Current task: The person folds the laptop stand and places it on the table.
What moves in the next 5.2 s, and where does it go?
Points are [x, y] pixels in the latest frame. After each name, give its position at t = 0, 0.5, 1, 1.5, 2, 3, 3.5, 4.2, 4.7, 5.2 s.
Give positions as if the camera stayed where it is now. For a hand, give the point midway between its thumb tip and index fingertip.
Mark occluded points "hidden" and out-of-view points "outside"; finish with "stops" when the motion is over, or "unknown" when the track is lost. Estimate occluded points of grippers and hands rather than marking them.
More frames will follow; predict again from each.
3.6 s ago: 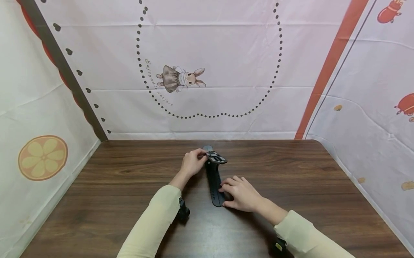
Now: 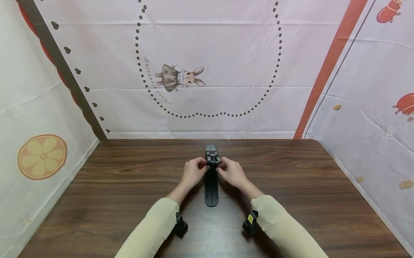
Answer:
left hand: [206, 165] [206, 165] [206, 164] [206, 162] [206, 160] [206, 156] [205, 154] [204, 151] [205, 153] [205, 155]
right hand: [215, 168] [216, 167] [214, 164] [215, 162] [214, 161] [216, 158] stops

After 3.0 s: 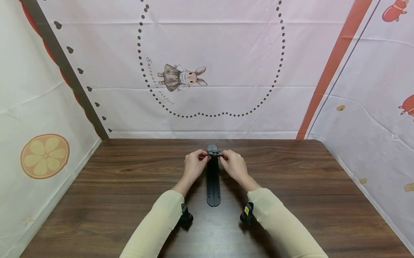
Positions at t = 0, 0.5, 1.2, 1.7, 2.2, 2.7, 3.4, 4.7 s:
left hand: [207, 156] [207, 155] [206, 151] [206, 153] [206, 155] [206, 159] [206, 164] [205, 168]
right hand: [217, 158] [218, 156] [217, 154] [216, 154] [216, 156] [216, 160] [216, 165] [216, 169]

